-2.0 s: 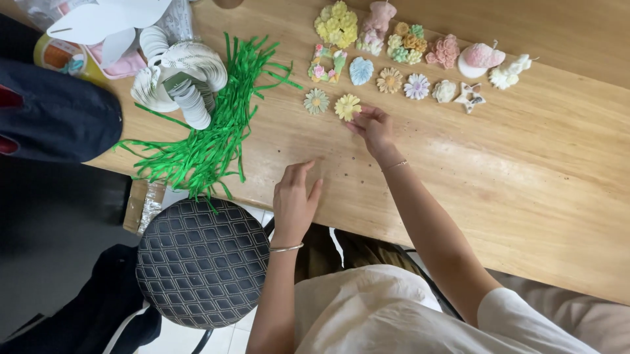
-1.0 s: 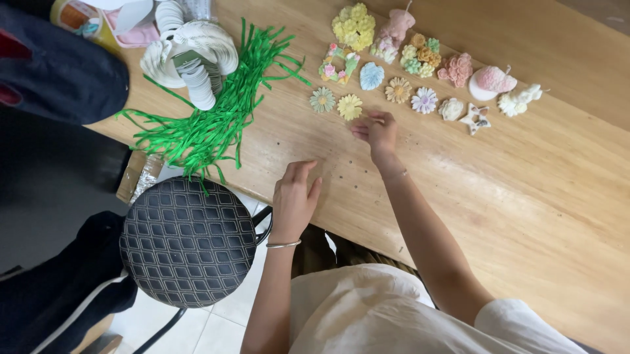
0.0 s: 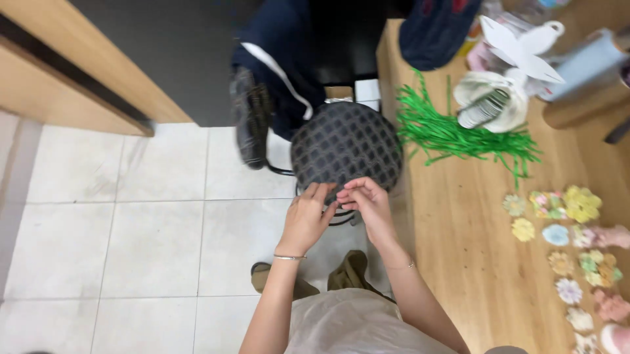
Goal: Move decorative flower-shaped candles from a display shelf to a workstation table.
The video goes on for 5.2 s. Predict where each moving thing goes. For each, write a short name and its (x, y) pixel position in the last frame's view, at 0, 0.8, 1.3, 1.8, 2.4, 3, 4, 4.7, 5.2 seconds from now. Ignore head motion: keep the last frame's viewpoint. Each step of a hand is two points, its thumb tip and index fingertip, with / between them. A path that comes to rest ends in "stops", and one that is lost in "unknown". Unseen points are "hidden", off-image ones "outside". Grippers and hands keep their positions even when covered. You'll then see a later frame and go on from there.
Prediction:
left hand: (335, 205)/(333, 187) outside outside outside outside outside unknown
right hand: (353, 188)/(349, 187) (16, 270)/(13, 273) outside outside outside outside unknown

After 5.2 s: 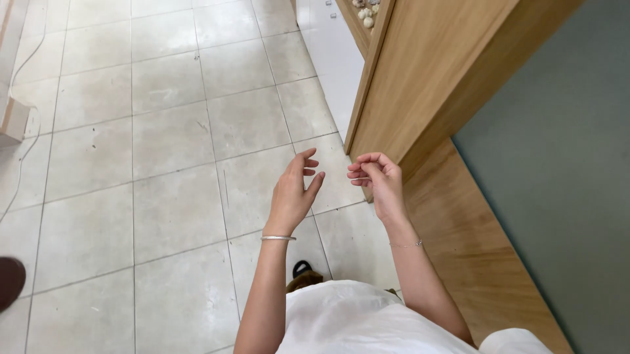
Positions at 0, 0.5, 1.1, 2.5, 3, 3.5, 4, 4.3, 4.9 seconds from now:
left hand: (323, 174)/(313, 151) (292, 60)/(286, 44) outside outside outside outside outside outside outside
right hand: (365, 161)/(359, 161) (328, 62)/(324, 62) outside outside outside outside outside outside outside

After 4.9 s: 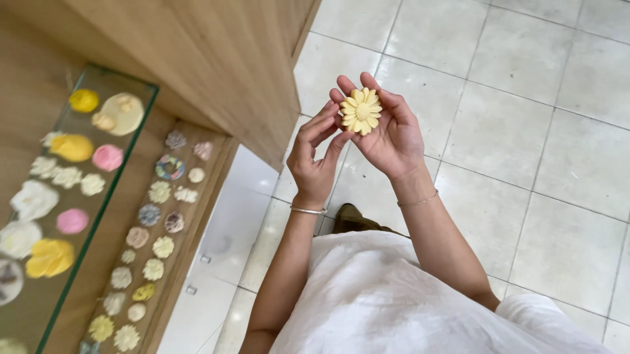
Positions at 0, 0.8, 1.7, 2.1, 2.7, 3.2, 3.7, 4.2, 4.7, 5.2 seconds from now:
yellow daisy candle: (360, 111) outside outside outside outside outside outside outside outside outside
left hand: (348, 131)/(331, 115) outside outside outside outside outside outside outside outside outside
right hand: (384, 92)/(364, 74) outside outside outside outside outside outside outside outside outside

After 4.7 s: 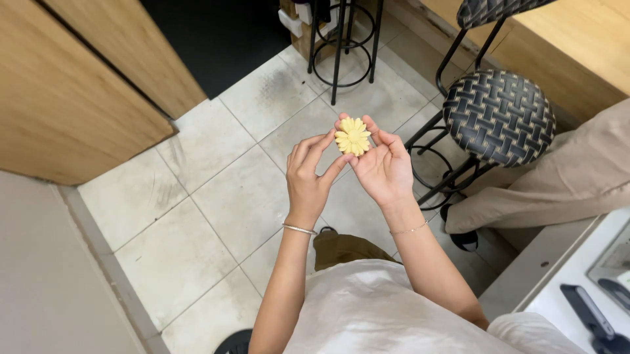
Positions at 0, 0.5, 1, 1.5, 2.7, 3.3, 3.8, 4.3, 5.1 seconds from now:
yellow daisy candle: (352, 137) (369, 25) outside outside outside outside outside outside outside
left hand: (348, 158)/(333, 131) (359, 33)/(355, 12) outside outside outside outside outside outside outside
right hand: (381, 133)/(365, 118) (395, 27)/(380, 13) outside outside outside outside outside outside outside

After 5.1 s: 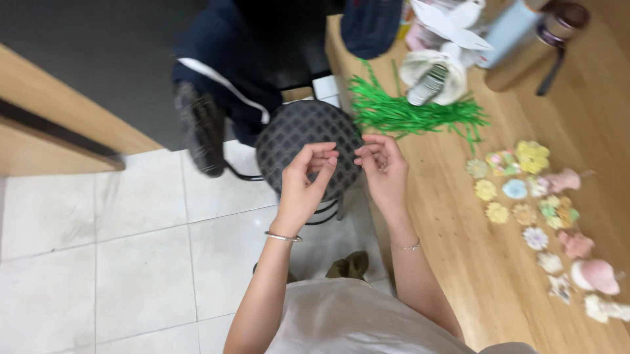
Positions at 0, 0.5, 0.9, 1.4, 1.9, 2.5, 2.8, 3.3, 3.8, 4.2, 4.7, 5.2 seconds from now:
left hand: (333, 160)/(332, 146) (34, 270)/(21, 259) outside outside outside outside outside unknown
right hand: (364, 149)/(366, 137) (78, 217)/(68, 206) outside outside outside outside outside outside unknown

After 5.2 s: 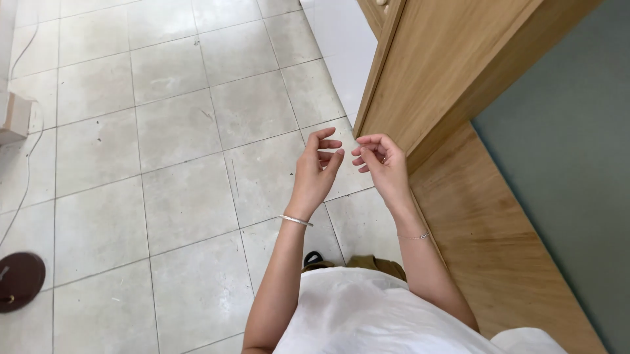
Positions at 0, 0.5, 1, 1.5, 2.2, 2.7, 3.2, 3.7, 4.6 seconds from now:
cream white daisy candle: hidden outside outside outside outside outside outside outside (333, 102)
left hand: (341, 150)/(332, 131) (332, 42)/(329, 32) outside outside (385, 2)/outside outside outside outside (312, 107)/(345, 129)
right hand: (364, 147)/(360, 142) (363, 38)/(359, 34) outside outside outside outside outside outside (328, 150)/(354, 133)

